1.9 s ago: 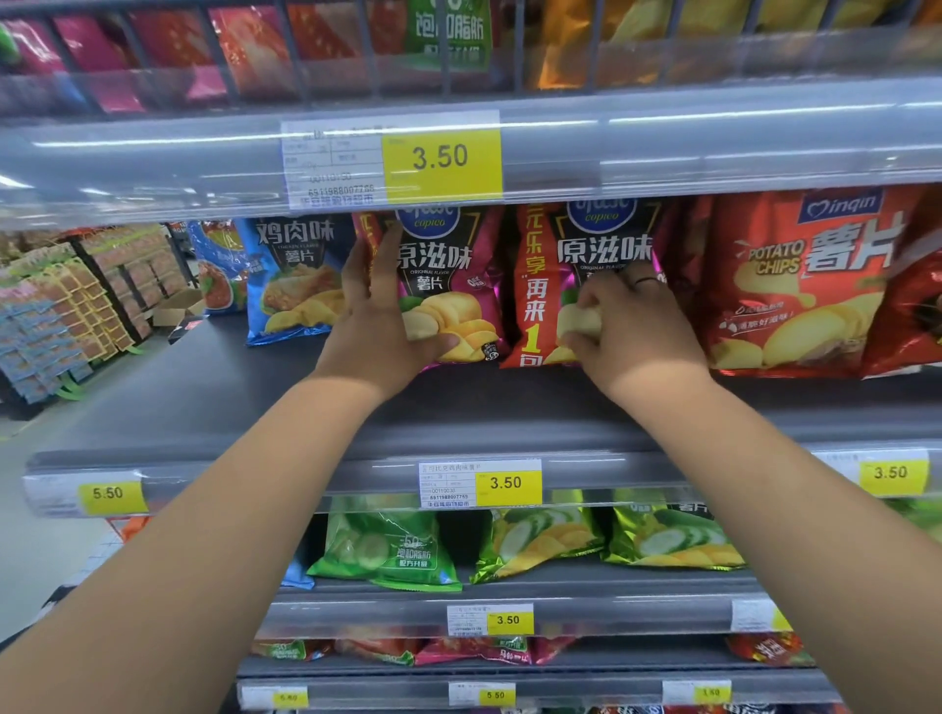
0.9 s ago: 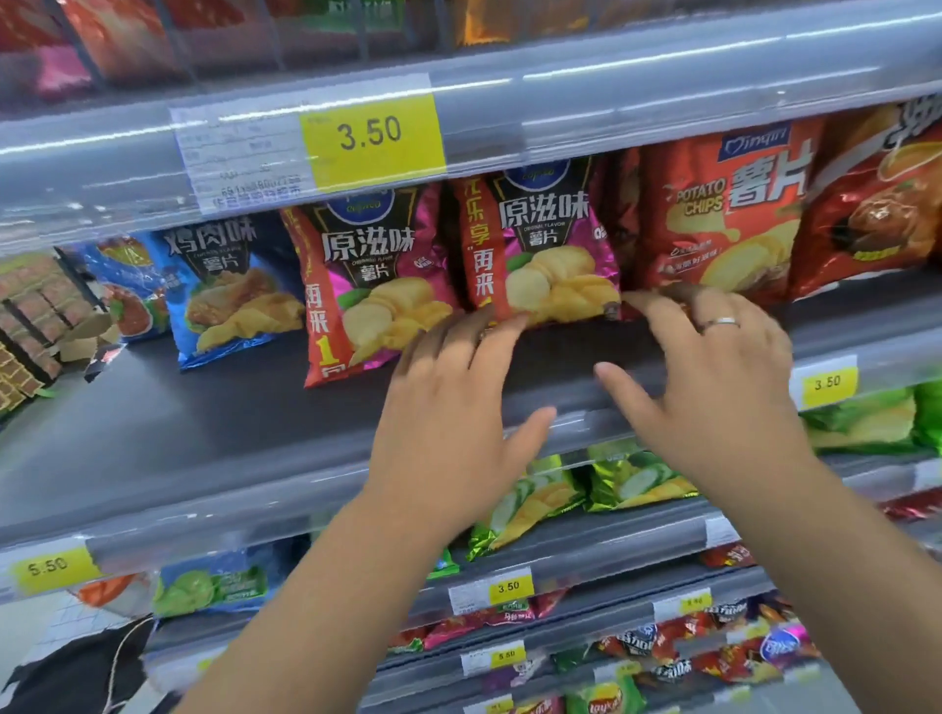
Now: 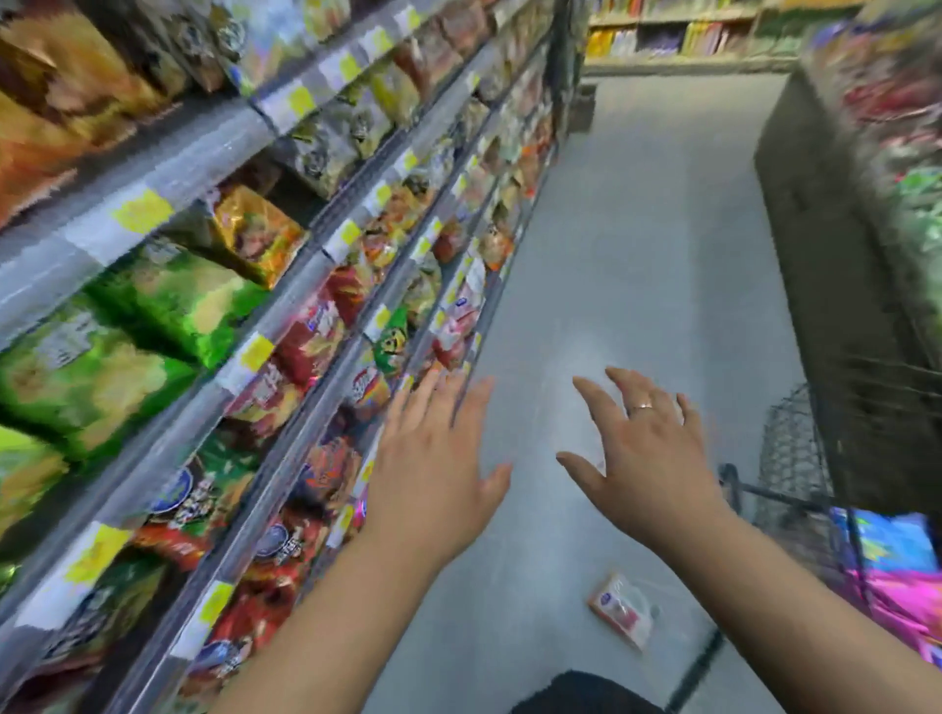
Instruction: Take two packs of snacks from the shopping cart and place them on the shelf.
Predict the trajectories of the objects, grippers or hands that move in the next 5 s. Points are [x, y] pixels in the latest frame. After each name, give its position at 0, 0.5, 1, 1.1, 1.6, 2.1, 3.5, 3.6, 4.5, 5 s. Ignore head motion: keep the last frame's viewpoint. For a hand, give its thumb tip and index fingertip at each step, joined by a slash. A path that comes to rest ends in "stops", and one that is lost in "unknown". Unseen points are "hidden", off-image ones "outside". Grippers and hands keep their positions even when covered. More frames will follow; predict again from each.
pink Copico chip bag: hidden outside outside outside outside outside [890, 574] [884, 573] [916, 528] outside
pink Copico chip bag: [901, 607] [901, 607] [901, 607] [901, 607] [901, 607] [901, 607] [901, 607] [901, 607] [912, 615] outside
left hand: [504, 468]/[477, 385] [725, 420]/[729, 350] [840, 432]/[898, 391] [864, 455]/[925, 421] outside outside [899, 561]/outside [884, 557]/[917, 584] [917, 519]/[909, 520] outside/[936, 516]
right hand: [567, 465]/[589, 392] [778, 456]/[832, 408] [877, 511]/outside [916, 537]/outside outside outside [898, 583]/[928, 603] [893, 577]/[921, 596] [885, 603]/[936, 637] outside

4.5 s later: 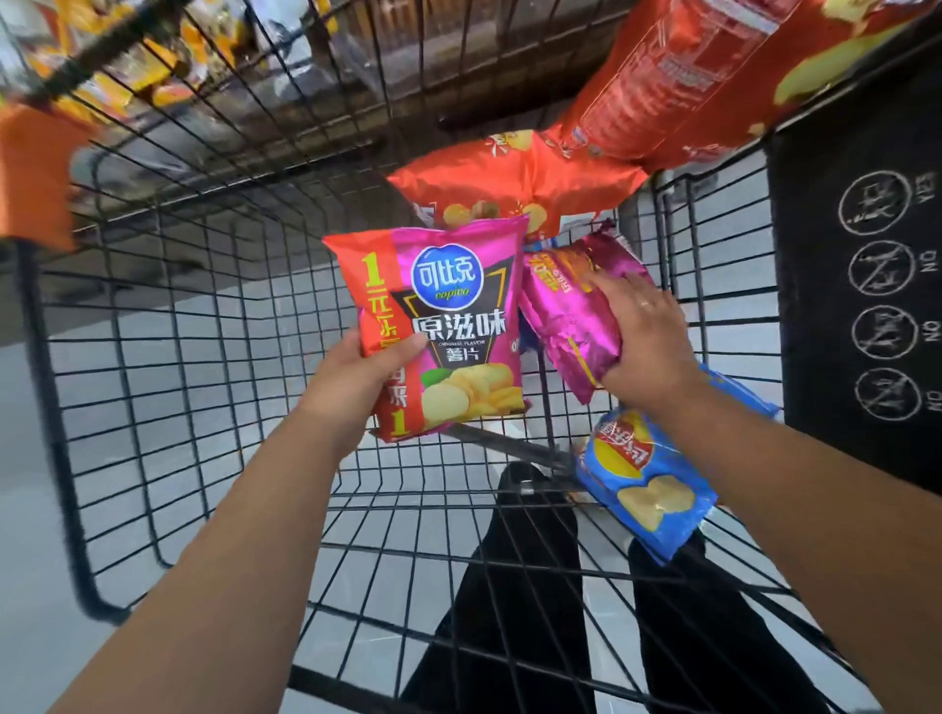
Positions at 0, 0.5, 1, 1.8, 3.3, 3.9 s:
pink Copico chip bag: [578, 306] [620, 293] [649, 268] hidden hidden hidden
left hand: [427, 338]/[420, 324] [408, 321]/[410, 316] [391, 308]/[409, 301] unknown
right hand: [580, 344]/[590, 268] [669, 308]/[598, 270] [710, 216]/[670, 224] unknown

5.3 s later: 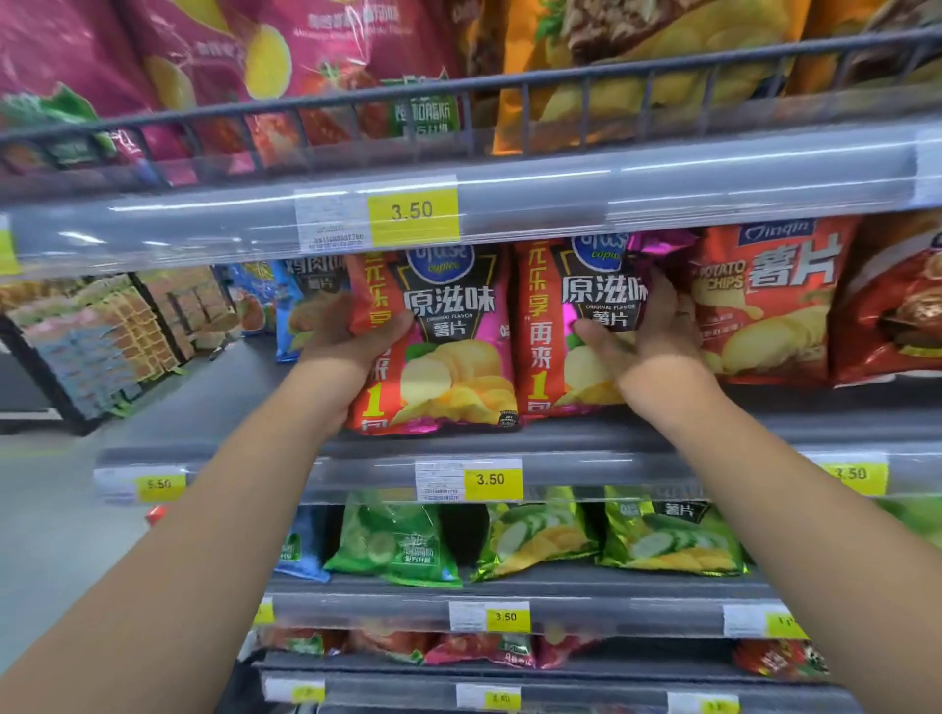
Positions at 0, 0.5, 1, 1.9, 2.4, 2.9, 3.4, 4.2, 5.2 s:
pink Copico chip bag: [436, 336] [435, 337] [431, 329] [480, 360] hidden hidden hidden hidden hidden
pink Copico chip bag: [596, 324] [592, 321] [591, 318] [616, 321] hidden hidden hidden hidden hidden
left hand: [406, 312]/[389, 297] [481, 371]/[384, 286] [483, 369]/[402, 280] [823, 704]/[795, 586] unknown
right hand: [575, 316]/[657, 262] [558, 367]/[589, 279] [548, 373]/[575, 283] outside unknown

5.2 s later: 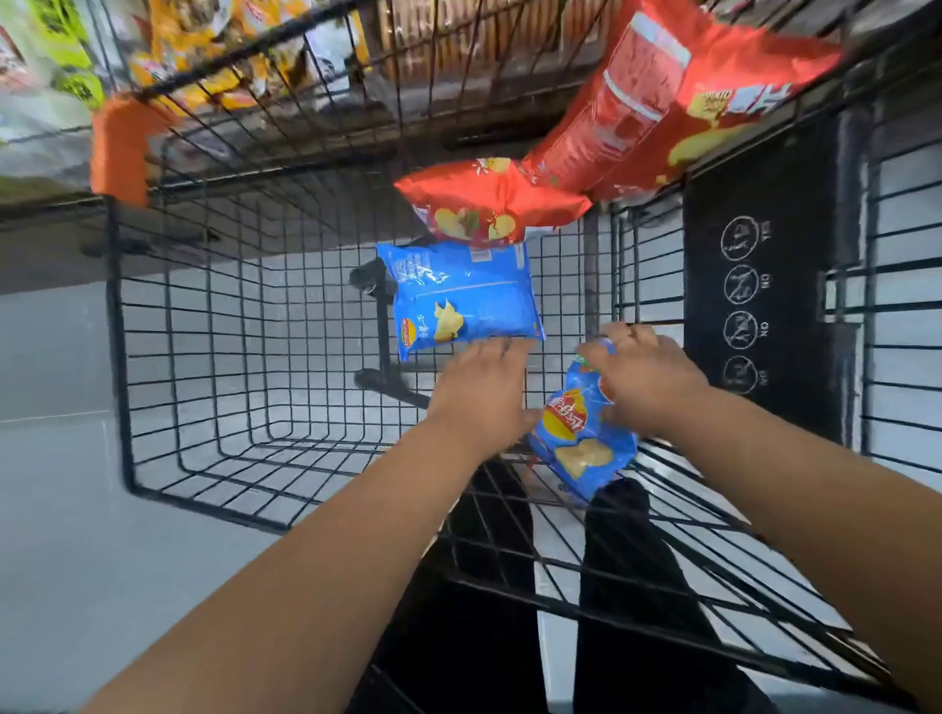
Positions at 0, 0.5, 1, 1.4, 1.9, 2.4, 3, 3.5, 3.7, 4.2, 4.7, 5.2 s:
blue Lay's chip bag: [586, 427] [589, 430] [584, 410] [543, 315] [462, 329] [389, 340] [349, 353] [337, 339] [371, 350] [416, 348] [374, 319] outside
blue Lay's chip bag: [462, 296] [462, 296] [462, 296] [462, 296] [462, 296] [462, 296] [459, 297] [472, 319] [502, 345] [535, 359] [604, 365] hidden
left hand: [544, 402]/[527, 332] [516, 413]/[499, 358] [524, 375]/[497, 343] [480, 288]/[483, 297] [460, 308]/[443, 313] [374, 313]/[365, 308] [330, 322]/[323, 320] [314, 307]/[328, 297] [353, 313]/[359, 307] [384, 304]/[397, 309] [325, 314]/[335, 260] unknown
right hand: [605, 404]/[579, 338] [606, 420]/[566, 361] [600, 390]/[589, 352] [567, 324]/[597, 298] [478, 369]/[507, 336] [474, 366]/[479, 331] [469, 326]/[419, 277] [472, 339]/[462, 281] [491, 353]/[489, 313] [537, 340]/[534, 331] [677, 401]/[622, 319] unknown

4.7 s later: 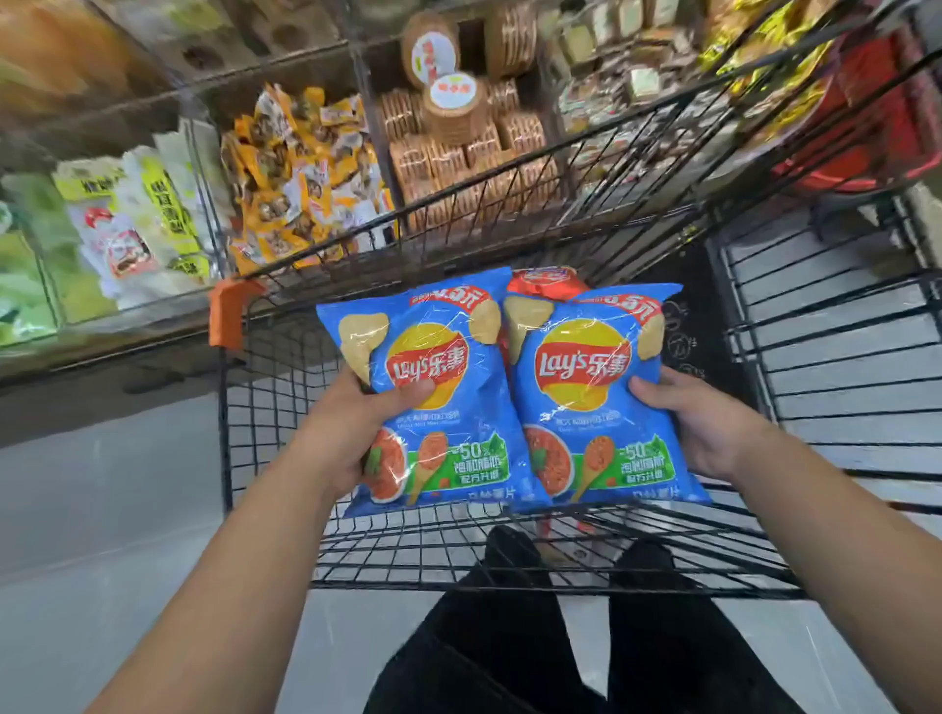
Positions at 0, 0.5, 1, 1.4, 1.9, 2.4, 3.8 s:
blue Lay's chip bag: [434, 395] outside hidden hidden hidden hidden hidden
left hand: [430, 385]/[415, 355] outside/[687, 456] unknown
right hand: [645, 397]/[605, 368] outside unknown

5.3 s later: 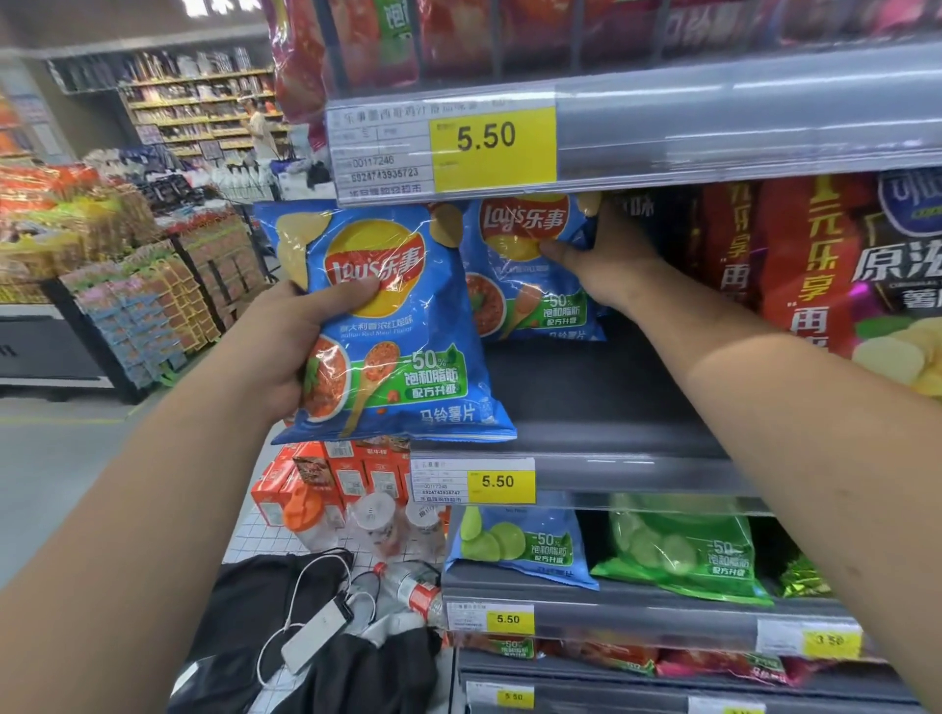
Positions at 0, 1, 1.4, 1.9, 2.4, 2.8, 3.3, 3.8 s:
blue Lay's chip bag: [383, 321] [529, 283] [524, 286] [524, 282] [506, 291] [506, 291] hidden hidden
left hand: [380, 286]/[369, 270] [529, 305]/[479, 267] [509, 302]/[475, 274] [523, 329]/[449, 260] [672, 503]/[634, 375] outside unknown
right hand: [539, 234]/[562, 208] [522, 302]/[571, 249] [538, 303]/[555, 275] [557, 353]/[620, 262] [761, 471]/[824, 359] outside unknown

